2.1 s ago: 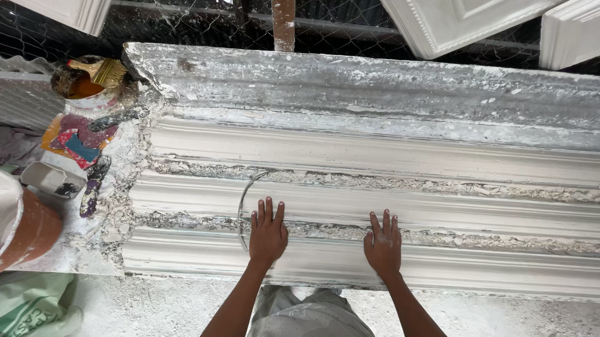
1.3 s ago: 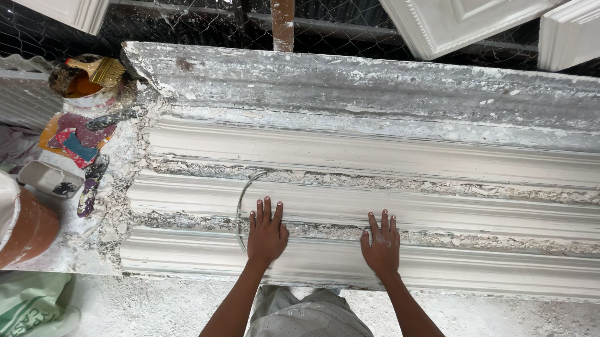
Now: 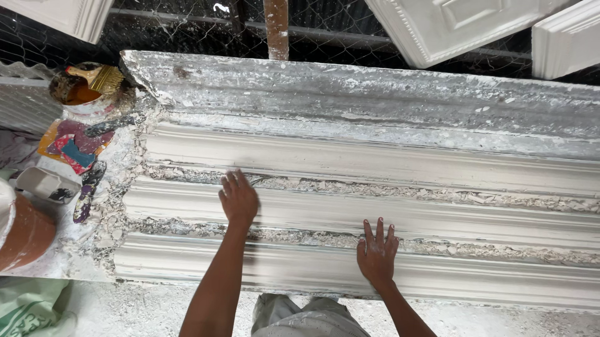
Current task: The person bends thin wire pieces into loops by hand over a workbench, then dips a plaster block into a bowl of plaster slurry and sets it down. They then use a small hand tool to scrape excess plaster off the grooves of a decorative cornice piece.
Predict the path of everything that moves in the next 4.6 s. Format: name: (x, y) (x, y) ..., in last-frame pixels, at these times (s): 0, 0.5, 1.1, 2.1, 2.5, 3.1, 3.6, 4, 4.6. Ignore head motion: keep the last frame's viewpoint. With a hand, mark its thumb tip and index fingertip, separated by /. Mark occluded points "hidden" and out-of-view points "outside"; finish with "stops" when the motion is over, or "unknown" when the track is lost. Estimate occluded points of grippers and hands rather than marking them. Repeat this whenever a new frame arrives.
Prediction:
thin gray-green strip: (246, 204) (324, 250) (334, 254) (329, 231) (331, 242) (325, 245) (319, 248) (312, 245) (318, 243)
left hand: (252, 183)/(240, 169) (335, 233)/(335, 230) (346, 238)/(340, 239) (331, 231)/(327, 226) (327, 229)/(325, 222) (314, 222)/(317, 214) (308, 227)/(306, 217) (301, 220)/(301, 216) (306, 216)/(306, 210)
right hand: (360, 237)/(365, 216) (350, 239)/(348, 229) (349, 232)/(346, 235) (338, 221)/(332, 221) (331, 224)/(334, 226) (318, 230)/(318, 221) (313, 226)/(313, 225) (309, 220)/(310, 220) (313, 217)/(315, 206)

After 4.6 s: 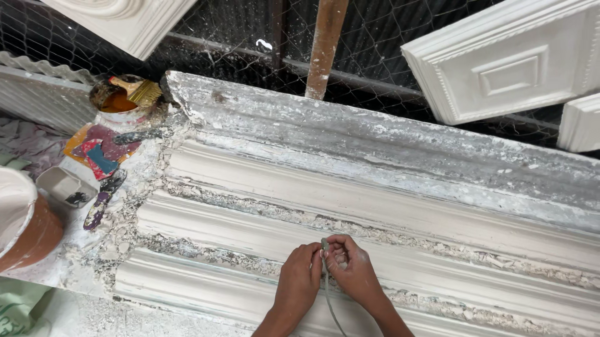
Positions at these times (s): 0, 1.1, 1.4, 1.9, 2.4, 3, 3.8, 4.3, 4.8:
thin gray-green strip: (327, 286) (322, 270) (326, 275) (325, 272) (323, 275) (323, 263) (382, 263) (338, 264) (327, 274)
left hand: (319, 254)/(319, 247) (324, 257)/(325, 249) (327, 265)/(327, 252) (323, 263)/(324, 264) (315, 256)/(317, 253) (319, 250)/(317, 245) (280, 210)/(275, 199) (330, 250)/(332, 243) (324, 256)/(327, 252)
right hand: (325, 256)/(328, 244) (328, 255)/(332, 251) (330, 256)/(333, 255) (328, 261)/(324, 256) (322, 257)/(320, 253) (323, 249)/(328, 249) (399, 243)/(393, 244) (334, 253)/(334, 251) (331, 256)/(329, 259)

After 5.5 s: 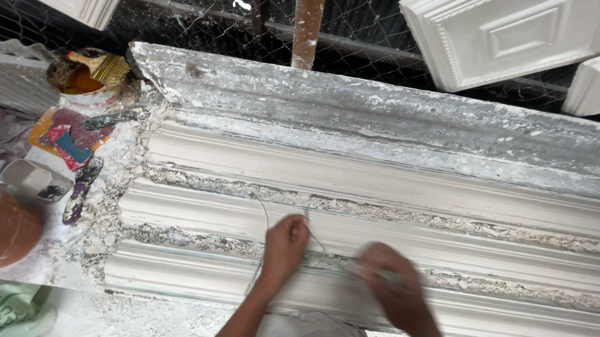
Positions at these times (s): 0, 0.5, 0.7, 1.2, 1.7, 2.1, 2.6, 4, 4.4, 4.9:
thin gray-green strip: (380, 273) (386, 265) (337, 254) (326, 257) (321, 271) (323, 273) (395, 271) (310, 263) (307, 262) (299, 287)
thin gray-green strand: (310, 231) (252, 229) (262, 241) stops
pale green strip: hidden hidden hidden hidden hidden hidden (304, 237) (283, 197) stops
left hand: (305, 225)/(305, 223) (247, 194)/(240, 184) (305, 226)/(308, 215) (328, 243)/(332, 239) (323, 243)/(325, 246) (327, 251)/(321, 248) (300, 230)/(300, 229) (293, 257)/(306, 261) (304, 269)/(314, 265) (293, 308)/(286, 285)
right hand: (365, 269)/(367, 269) (410, 237)/(405, 234) (350, 230)/(347, 230) (338, 240)/(332, 237) (329, 246)/(330, 248) (327, 249)/(333, 250) (379, 273)/(382, 278) (311, 235)/(304, 246) (309, 241)/(293, 250) (297, 278)/(299, 283)

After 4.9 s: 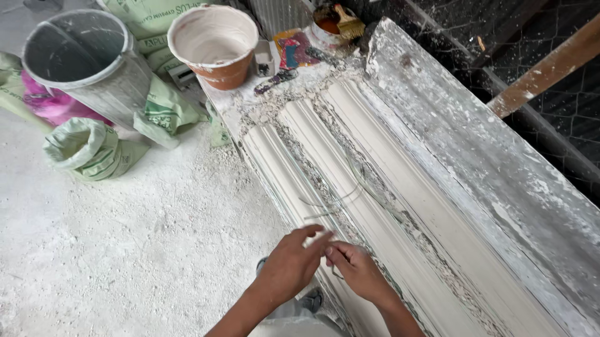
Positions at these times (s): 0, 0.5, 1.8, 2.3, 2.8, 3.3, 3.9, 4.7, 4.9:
thin gray-green strip: (330, 255) (341, 259) (315, 241) (315, 239) (288, 212) (306, 198) (298, 196) stops
left hand: (319, 257)/(328, 237) (315, 252)/(322, 245) (324, 279)/(327, 270) (315, 249)/(316, 242) (281, 198)/(290, 203) (298, 192)/(303, 193) (290, 198)/(293, 195) (289, 197)/(289, 200) (292, 197)/(290, 200)
right hand: (331, 251)/(327, 258) (366, 256)/(353, 247) (328, 254)/(325, 259) (317, 243)/(321, 250) (289, 204)/(288, 199) (311, 197)/(315, 191) (307, 195)/(304, 192) (295, 195)/(296, 196) (298, 193)/(299, 195)

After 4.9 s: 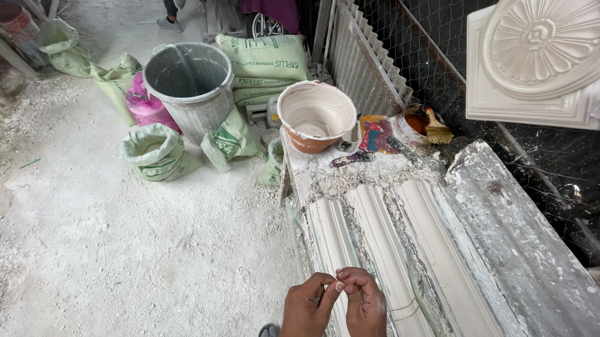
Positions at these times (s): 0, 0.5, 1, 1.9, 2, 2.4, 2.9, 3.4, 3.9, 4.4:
thin gray-green strip: (339, 283) (351, 289) (346, 288) (340, 290) (350, 308) (328, 299) (349, 312) (314, 292) (344, 312) (347, 324)
left hand: (338, 285)/(334, 286) (344, 296)/(345, 285) (336, 285)/(338, 290) (324, 296)/(335, 296) (340, 328)/(352, 335) (318, 274)/(328, 270) (352, 333)/(351, 336) (313, 265)/(307, 268) (344, 333)/outside (341, 293)/(333, 294)
right hand: (345, 282)/(344, 284) (363, 282)/(361, 282) (350, 296)/(345, 292) (369, 289)/(355, 281) (363, 288)/(352, 283) (349, 324)/(354, 324) (362, 285)/(363, 287) (329, 310)/(334, 310) (362, 295)/(363, 295) outside

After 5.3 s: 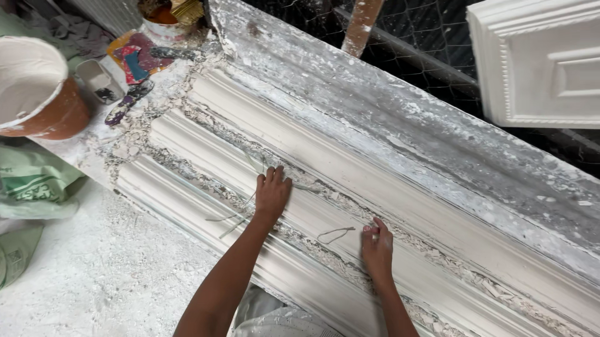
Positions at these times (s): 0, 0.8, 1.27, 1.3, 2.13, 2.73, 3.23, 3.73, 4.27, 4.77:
pale green strip: (289, 183) (303, 236) (301, 247) (302, 248) (287, 279) (300, 233) (252, 235) (180, 293) outside outside
left hand: (284, 187)/(287, 181) (293, 237)/(300, 240) (297, 241)/(302, 242) (297, 241)/(303, 243) (281, 273)/(294, 262) (283, 242)/(292, 246) (262, 253)/(263, 256) (213, 283)/(214, 284) (199, 306)/(201, 309) (184, 323)/(187, 325)
right hand: (367, 228)/(376, 219) (321, 218)/(309, 224) (312, 224)/(295, 223) (312, 225)/(296, 223) (301, 267)/(303, 274) (290, 249)/(284, 234) (253, 246)/(248, 247) (192, 272)/(194, 273) (187, 317)/(193, 320) (192, 318)/(199, 321)

